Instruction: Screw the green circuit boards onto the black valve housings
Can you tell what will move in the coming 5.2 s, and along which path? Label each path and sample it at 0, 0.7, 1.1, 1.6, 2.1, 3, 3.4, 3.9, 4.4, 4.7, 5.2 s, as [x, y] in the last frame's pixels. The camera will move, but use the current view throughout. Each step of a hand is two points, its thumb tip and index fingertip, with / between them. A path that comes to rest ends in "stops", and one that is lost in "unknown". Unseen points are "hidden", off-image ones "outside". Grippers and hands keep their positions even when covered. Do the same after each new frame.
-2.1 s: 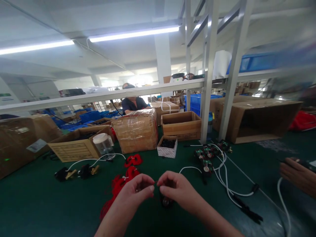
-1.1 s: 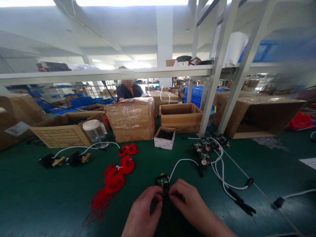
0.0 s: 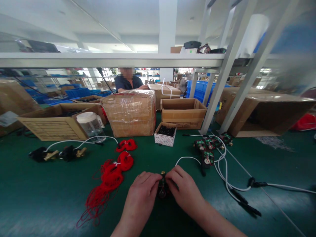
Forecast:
right hand: [169, 179]/[165, 182] [170, 178]/[165, 177] [169, 179]/[166, 177] [169, 177]/[167, 178] [167, 177]/[166, 176] [167, 175]/[167, 175] [164, 179]/[163, 177] [166, 171]/[166, 176] [167, 173]/[165, 176] [167, 177]/[166, 175] [167, 176]/[166, 175]

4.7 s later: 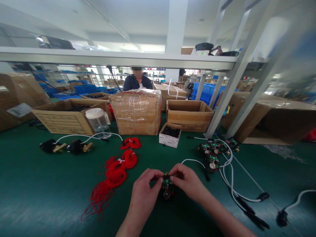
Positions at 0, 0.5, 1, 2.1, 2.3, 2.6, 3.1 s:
left hand: [160, 178]/[165, 177] [160, 180]/[164, 177] [161, 179]/[164, 177] [164, 198]/[160, 178] [167, 197]/[160, 178] [168, 196]/[160, 177] [161, 199]/[159, 178]
right hand: [171, 179]/[170, 177] [172, 177]/[170, 177] [172, 177]/[171, 177] [176, 198]/[169, 176] [176, 197]/[169, 176] [177, 198]/[169, 176] [180, 145]/[177, 143]

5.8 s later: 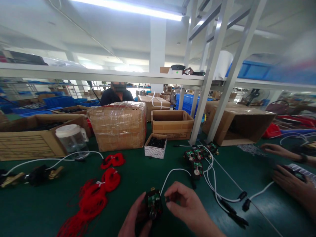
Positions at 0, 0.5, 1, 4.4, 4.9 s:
black valve housing with green circuit board and white cable: hidden [154, 204] [156, 206] [184, 163] [184, 163]
black valve housing with green circuit board and white cable: [42, 175] [42, 175] [42, 175] [34, 176] outside
small black part: [167, 199] [164, 203] [160, 205] hidden hidden
right hand: [167, 206]/[166, 199] [165, 205]/[164, 201] [160, 207]/[161, 208] unknown

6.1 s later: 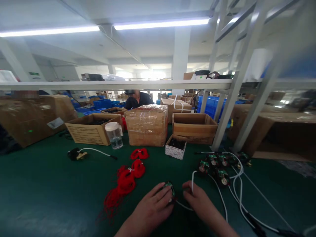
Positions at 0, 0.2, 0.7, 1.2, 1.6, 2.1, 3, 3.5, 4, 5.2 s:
black valve housing with green circuit board and white cable: [168, 194] [169, 195] [168, 199] stops
thin red wire: hidden hidden hidden hidden hidden [108, 215] [106, 190] [113, 177] [114, 181] [114, 188]
left hand: [170, 208]/[177, 205] [163, 211]/[176, 206] [167, 208]/[169, 186] [178, 214]/[169, 187] [127, 202]/[132, 201] [97, 222]/[105, 215] [104, 181]/[103, 183] [113, 167]/[111, 168] [115, 165]/[112, 167] [112, 167]/[109, 167]
right hand: [185, 194]/[183, 190] [184, 195]/[180, 191] [187, 194]/[184, 185] [185, 194]/[184, 186] [197, 190]/[200, 182] [199, 196]/[202, 188] [203, 200]/[206, 190] [181, 194]/[177, 185] [118, 194]/[121, 178] [117, 206]/[114, 203]

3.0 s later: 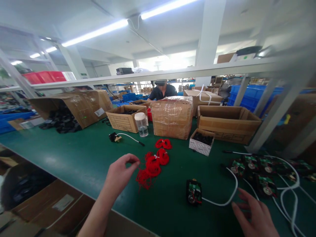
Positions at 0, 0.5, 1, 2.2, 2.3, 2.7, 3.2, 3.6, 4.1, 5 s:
thin red wire: [139, 169] [144, 160] [145, 163] [146, 169] [146, 169] [157, 166] [167, 183] [186, 197] [193, 196] [201, 229]
left hand: [138, 162]/[137, 163] [145, 152]/[143, 152] [147, 150]/[144, 151] [146, 151]/[142, 151] [145, 150]/[141, 150] [154, 161]/[151, 162] [170, 178]/[166, 178] [178, 183]/[189, 198] [193, 191]/[197, 200] unknown
right hand: [235, 201]/[237, 192] [209, 189]/[204, 180] [148, 175]/[150, 162] [148, 184]/[145, 181] [151, 186]/[147, 183] [167, 185]/[157, 170] [171, 193]/[167, 184] [193, 201]/[187, 198] [200, 201]/[195, 198] [208, 236]/[207, 236]

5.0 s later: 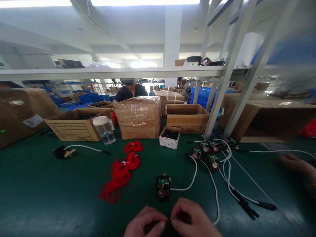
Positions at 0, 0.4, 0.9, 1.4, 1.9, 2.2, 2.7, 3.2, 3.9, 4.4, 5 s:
thin red wire: [168, 220] [169, 215] [164, 185] [163, 191] [162, 184] [166, 190] stops
right hand: [175, 223]/[173, 224] [173, 221]/[171, 220] [170, 189]/[169, 190] [170, 193]/[167, 194] [170, 185]/[167, 188] [170, 181]/[167, 184] [169, 180]/[166, 183] [170, 180]/[167, 180] [171, 178]/[167, 178] [168, 177]/[166, 178] [167, 178]/[166, 178]

